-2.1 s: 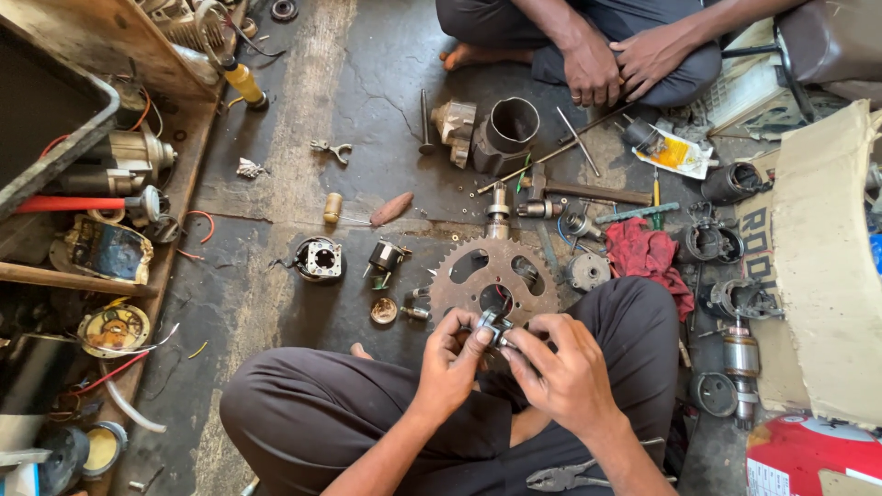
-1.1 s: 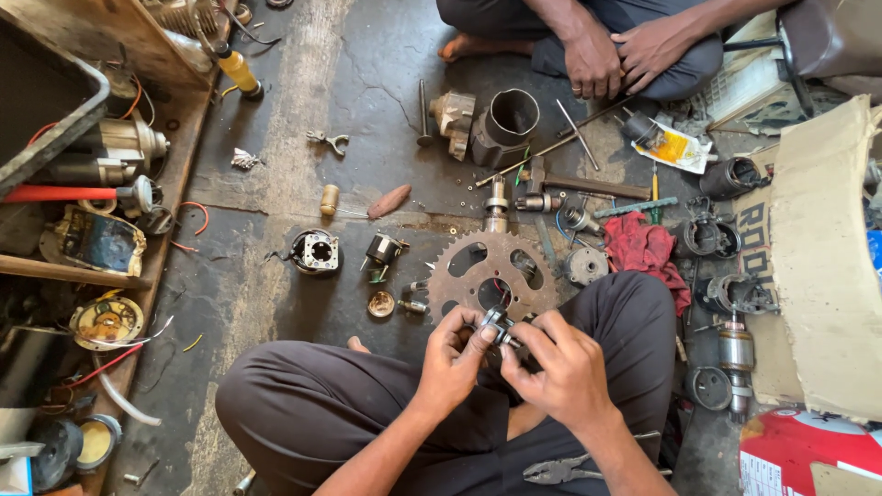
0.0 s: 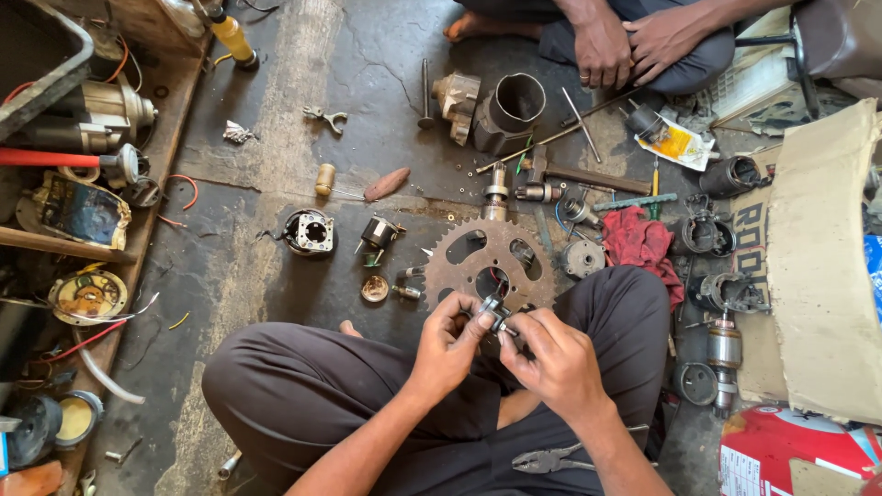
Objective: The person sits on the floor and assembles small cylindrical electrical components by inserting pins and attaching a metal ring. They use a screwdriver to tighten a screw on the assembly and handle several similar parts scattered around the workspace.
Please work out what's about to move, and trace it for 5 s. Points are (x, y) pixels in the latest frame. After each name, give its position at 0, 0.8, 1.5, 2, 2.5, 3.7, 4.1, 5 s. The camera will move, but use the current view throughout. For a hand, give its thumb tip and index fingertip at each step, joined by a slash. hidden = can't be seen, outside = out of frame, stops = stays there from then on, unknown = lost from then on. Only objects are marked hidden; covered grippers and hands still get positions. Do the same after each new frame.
small black cylindrical solenoid assembly: (495, 316) (503, 274) (492, 277) (503, 297) (506, 298) (511, 302) (498, 289) (481, 286)
T-handle socket wrench with teal grip: (652, 209) (620, 204) (702, 237) (789, 252) (724, 317) (731, 309) (733, 290) (655, 350)
red cloth rag: (639, 247) (639, 247) (643, 242) (597, 176) stops
left hand: (491, 313)/(485, 316) (507, 244)/(514, 245) (498, 242)/(516, 250) (511, 269)/(523, 269) (517, 264)/(532, 267) (511, 274)/(515, 275) (493, 257)/(507, 253) (481, 247)/(491, 264)
right hand: (505, 337)/(513, 322) (625, 188)/(615, 175) (696, 199)/(698, 177) (813, 287)/(822, 266) (833, 344)/(850, 323) (861, 309)/outside (859, 285)/outside (750, 362)/(764, 385)

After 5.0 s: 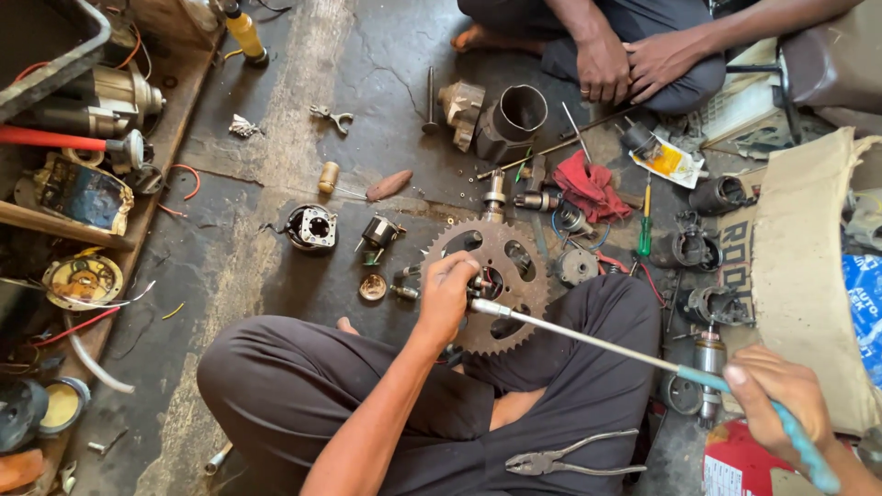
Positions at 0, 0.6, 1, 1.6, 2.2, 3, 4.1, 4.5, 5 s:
small black cylindrical solenoid assembly: (477, 288) (489, 285) (483, 285) (484, 286) (482, 296) (481, 284) (467, 288) (431, 295) (442, 314)
T-handle socket wrench with teal grip: (641, 357) (676, 358) (658, 361) (665, 365) (654, 370) (637, 356) (607, 339) (554, 344) (557, 366)
left hand: (479, 249)/(488, 267) (490, 252)/(502, 271) (490, 253)/(501, 273) (489, 257)/(499, 277) (498, 267)/(501, 280) (500, 275)/(497, 280) (480, 286)/(472, 281) (449, 278)/(439, 276) (420, 318)/(457, 286)
right hand: (730, 371)/(742, 393) (771, 422)/(811, 430) (748, 428)/(789, 423) (754, 441)/(804, 433) (759, 415)/(776, 408) (733, 377)/(724, 398) (723, 370)/(738, 341) (656, 396)/(656, 351) (619, 395)/(632, 388)

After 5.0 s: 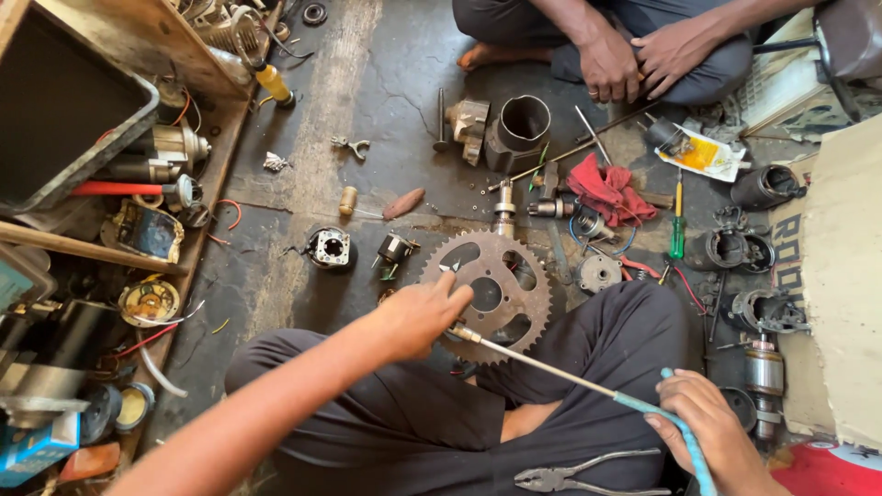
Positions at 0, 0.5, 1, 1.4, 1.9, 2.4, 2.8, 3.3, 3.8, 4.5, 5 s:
small black cylindrical solenoid assembly: (449, 328) (448, 323) (460, 324) (468, 328) (485, 334) (482, 337) (483, 333) (481, 330) (487, 334) (490, 327) (491, 322)
T-handle socket wrench with teal grip: (579, 382) (580, 385) (598, 396) (601, 392) (608, 398) (610, 407) (608, 400) (616, 412) (621, 403) (605, 409) (627, 402)
left hand: (428, 332)/(463, 299) (443, 341)/(459, 308) (461, 352)/(470, 314) (469, 352)/(477, 316) (509, 324)/(489, 326) (501, 310)/(488, 325) (501, 302)/(486, 319) (480, 301)/(487, 320) (500, 307)/(488, 326) (497, 307)/(486, 327) (493, 320)/(501, 308)
right hand: (649, 416)/(664, 408) (653, 422)/(678, 423) (678, 445)/(707, 436) (671, 437)/(703, 432) (670, 436)/(704, 437) (670, 439)/(689, 454) (675, 438)/(689, 463) (697, 465)/(741, 469) (674, 441)/(700, 438) (663, 449)/(685, 461) (703, 463)/(733, 462)

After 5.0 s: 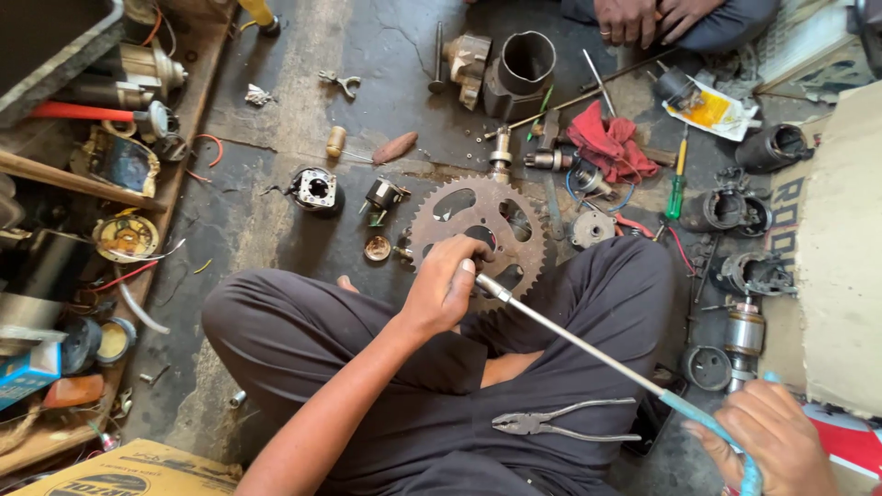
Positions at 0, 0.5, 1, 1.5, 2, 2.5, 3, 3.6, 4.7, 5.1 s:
small black cylindrical solenoid assembly: (471, 269) (466, 282) (459, 285) (456, 277) (456, 274) (450, 274) (455, 277) (458, 269) (496, 272) (497, 274)
T-handle socket wrench with teal grip: (616, 364) (610, 349) (603, 328) (588, 318) (580, 335) (586, 348) (586, 351) (586, 342) (567, 191) (567, 191)
left hand: (473, 266)/(484, 254) (472, 309)/(471, 263) (465, 312)/(485, 252) (462, 291)/(456, 259) (483, 251)/(464, 268) (476, 247)/(466, 269) (484, 253)/(465, 272) (478, 247)/(470, 262) (502, 302)/(496, 238) (500, 301)/(486, 244)
right hand: (693, 430)/(726, 431) (681, 405)/(710, 402) (681, 367)/(701, 357) (665, 347)/(681, 352) (648, 359)/(659, 381) (664, 365)/(674, 406) (647, 392)/(668, 394) (661, 360)/(663, 373) (629, 148)/(654, 116) (336, 153)/(287, 123)

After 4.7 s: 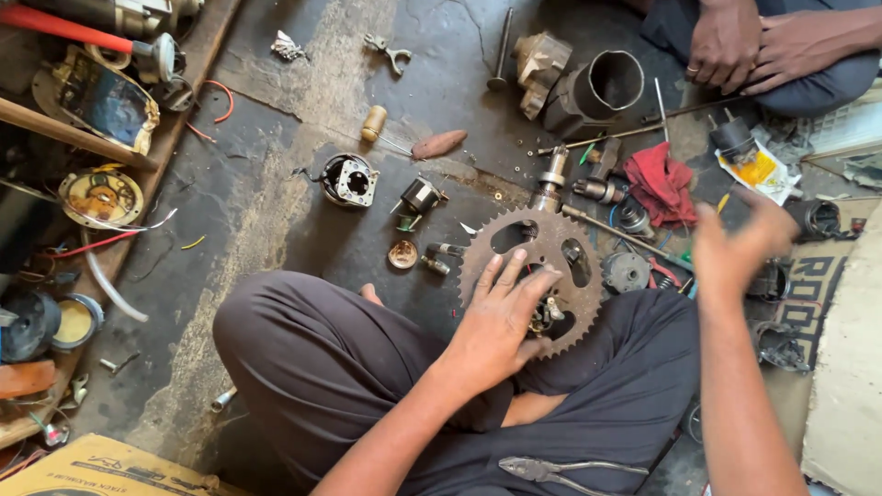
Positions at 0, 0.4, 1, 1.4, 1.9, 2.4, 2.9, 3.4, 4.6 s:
small black cylindrical solenoid assembly: (543, 311) (546, 315) (542, 314) (544, 317) (545, 316) (546, 317) (541, 318) (548, 311) (564, 319)
screwdriver with stubby yellowish handle: (373, 124) (370, 126) (684, 176) (654, 334) (616, 319) (581, 303) (556, 308) (592, 283) (604, 314)
left hand: (542, 343)/(553, 276) (542, 343)/(539, 280) (538, 346)/(536, 283) (547, 345)/(541, 282) (541, 343)/(543, 285) (536, 341)/(542, 286) (538, 338)/(543, 283) (544, 337)/(546, 280) (549, 342)/(557, 286)
right hand: (704, 200)/(744, 174) (380, 139)/(328, 90) (636, 195)/(698, 150) (631, 338)/(686, 316) (600, 325)/(629, 301) (577, 319)/(594, 291) (574, 323)/(570, 302) (600, 320)/(600, 274) (590, 321)/(594, 324)

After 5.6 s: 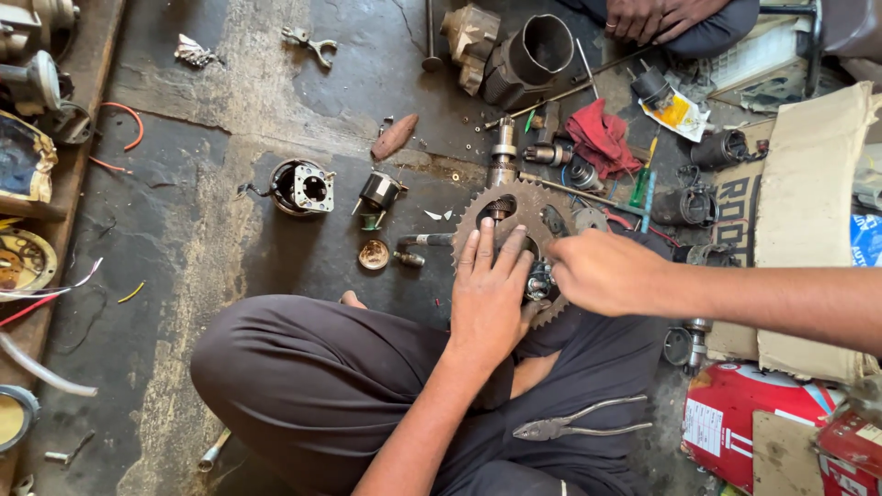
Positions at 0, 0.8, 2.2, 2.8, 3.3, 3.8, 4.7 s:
small black cylindrical solenoid assembly: (539, 282) (532, 284) (520, 277) (515, 279) (520, 279) (523, 282) (526, 274)
screwdriver with stubby yellowish handle: (554, 258) hidden (600, 320) (592, 314) (597, 306) (571, 304) (576, 282)
left hand: (531, 304)/(527, 248) (525, 306)/(522, 250) (531, 301)/(508, 236) (520, 301)/(514, 251) (520, 305)/(516, 252) (521, 305)/(515, 253) (522, 298)/(520, 247)
right hand: (559, 269)/(556, 266) (556, 275)/(561, 268) (578, 316)/(581, 301) (571, 313)/(573, 297) (579, 300)/(578, 290) (557, 304)/(564, 296) (557, 290)/(560, 281)

